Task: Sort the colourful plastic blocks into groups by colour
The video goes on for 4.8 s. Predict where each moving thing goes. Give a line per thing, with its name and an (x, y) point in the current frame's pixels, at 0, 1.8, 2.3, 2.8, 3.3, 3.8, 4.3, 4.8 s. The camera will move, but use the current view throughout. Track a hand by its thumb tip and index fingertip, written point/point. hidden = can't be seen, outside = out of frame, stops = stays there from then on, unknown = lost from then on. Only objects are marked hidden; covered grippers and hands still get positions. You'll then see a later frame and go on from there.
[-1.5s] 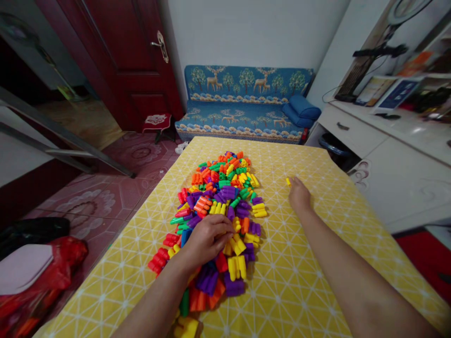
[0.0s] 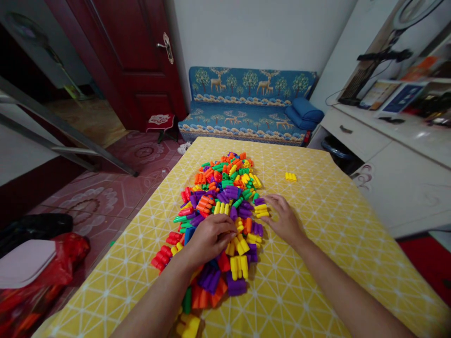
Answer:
yellow plastic block: (261, 210) (299, 177) (300, 176) (296, 175) (304, 175) stops
yellow plastic block: (257, 183) (257, 183) (257, 183) (257, 183) (257, 183) (257, 183) (278, 192) (236, 228)
yellow plastic block: hidden hidden hidden hidden hidden hidden (268, 187) (227, 227)
left hand: (234, 234)/(240, 236) (233, 234)/(240, 234) (233, 234)/(240, 235) (232, 234)/(239, 234) (232, 233)/(239, 234) (233, 233)/(239, 235) (234, 232)/(239, 229) (234, 236)/(234, 222)
right hand: (265, 213)/(264, 197) (301, 178)/(304, 178) (290, 181)/(290, 173) (294, 181)/(287, 174) (293, 182)/(288, 173) (256, 192)/(258, 174) (283, 189)/(280, 184) (237, 232)/(237, 216)

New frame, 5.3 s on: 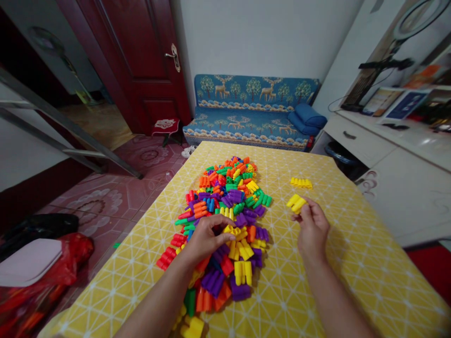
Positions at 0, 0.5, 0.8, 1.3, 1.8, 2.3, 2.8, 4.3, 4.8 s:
yellow plastic block: (296, 203) (300, 208) (300, 193) (298, 188) hidden hidden hidden (299, 188) (299, 188)
yellow plastic block: (231, 231) (232, 230) (233, 229) (234, 228) (235, 227) (235, 227) (237, 227) (315, 217) (315, 195)
right hand: (304, 206)/(300, 199) (295, 208)/(302, 202) (303, 198)/(298, 192) (302, 193)/(296, 189) (304, 198)/(289, 183) (303, 199)/(290, 184) (288, 192)/(287, 184) (314, 216)/(313, 211) (315, 198)/(319, 199)

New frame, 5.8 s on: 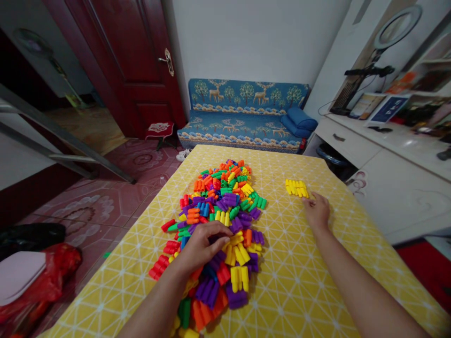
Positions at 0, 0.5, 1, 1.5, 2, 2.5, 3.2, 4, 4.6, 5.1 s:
yellow plastic block: (240, 279) (240, 279) (241, 264) (245, 247) (241, 258) (266, 236) (305, 227) (293, 219) (294, 197) (295, 198)
yellow plastic block: (222, 218) (223, 220) (222, 225) (222, 230) stops
yellow plastic block: (254, 248) (253, 251) (242, 252) (256, 237) (258, 258) (264, 269) stops
left hand: (229, 238)/(232, 238) (221, 232)/(226, 220) (223, 230)/(226, 226) (225, 234)/(227, 222) stops
right hand: (305, 197)/(308, 192) (253, 262)/(251, 257) (242, 267)/(239, 246) (250, 251)/(256, 231) (248, 258)/(243, 250) (275, 240)/(270, 232) (312, 233)/(301, 219) (295, 222)/(295, 214) (291, 201)/(300, 205) (292, 201)/(302, 205)

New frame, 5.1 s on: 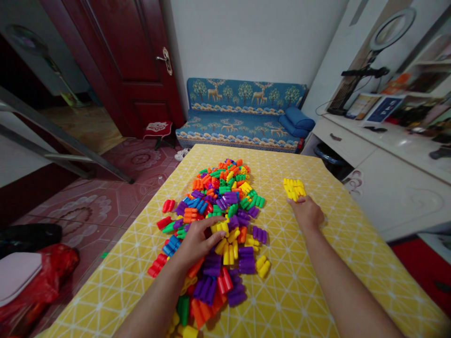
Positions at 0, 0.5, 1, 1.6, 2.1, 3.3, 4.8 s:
yellow plastic block: (288, 182) (288, 182) (288, 182) (288, 182) (288, 182) (286, 181) (273, 178)
yellow plastic block: (298, 184) (298, 184) (298, 184) (298, 184) (298, 184) hidden (284, 178)
yellow plastic block: (290, 189) (290, 189) (290, 189) (290, 189) (290, 189) (287, 188) (275, 186)
yellow plastic block: (293, 196) (293, 196) (293, 196) (293, 196) (293, 196) (289, 197) (276, 194)
yellow plastic block: (220, 228) (224, 227) (282, 205) (307, 203) (303, 199) hidden hidden
left hand: (224, 231)/(225, 221) (223, 232)/(225, 219) (224, 233)/(226, 228) (224, 233)/(227, 232) stops
right hand: (290, 200)/(299, 203) (236, 233)/(236, 218) (286, 211)/(289, 209) (308, 203)/(310, 206) (310, 203)/(309, 204) (284, 191)/(284, 181) (273, 187)/(270, 180)

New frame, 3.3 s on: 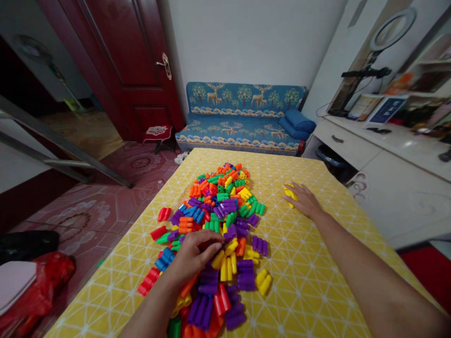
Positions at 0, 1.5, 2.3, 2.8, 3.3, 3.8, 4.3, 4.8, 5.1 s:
yellow plastic block: (288, 187) (274, 184) stops
yellow plastic block: (289, 193) (276, 191) stops
yellow plastic block: (291, 204) (277, 201) stops
yellow plastic block: (245, 194) (245, 194) (245, 194) (245, 194) (244, 202) (280, 223) (289, 250) (283, 216) (283, 213)
right hand: (285, 196)/(285, 186) (274, 192)/(271, 185) (265, 203)/(263, 192) (242, 214)/(238, 209) (245, 205)/(238, 196) (281, 222)/(277, 220) (293, 256)/(283, 239) (279, 217)/(293, 212) (282, 214)/(284, 214)

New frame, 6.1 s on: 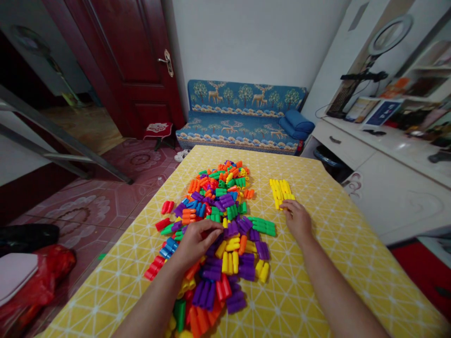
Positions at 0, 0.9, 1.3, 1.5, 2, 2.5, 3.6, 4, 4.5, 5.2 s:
yellow plastic block: hidden hidden hidden hidden hidden (234, 252) (302, 221) (298, 214) (292, 206) (292, 207)
joined green plastic blocks: (263, 226) (226, 219) (221, 217) stops
left hand: (221, 231)/(224, 231) (216, 226)/(216, 209) (210, 221)/(213, 212) (213, 224)/(218, 222) (217, 229)/(222, 227) stops
right hand: (287, 211)/(280, 208) (241, 234)/(243, 208) (242, 276)/(225, 255) (231, 269)/(218, 255) (232, 268)/(220, 255) (236, 241)/(231, 237) (297, 222)/(307, 222) (303, 217)/(303, 212) (294, 207)/(297, 208) (257, 257)/(247, 243)

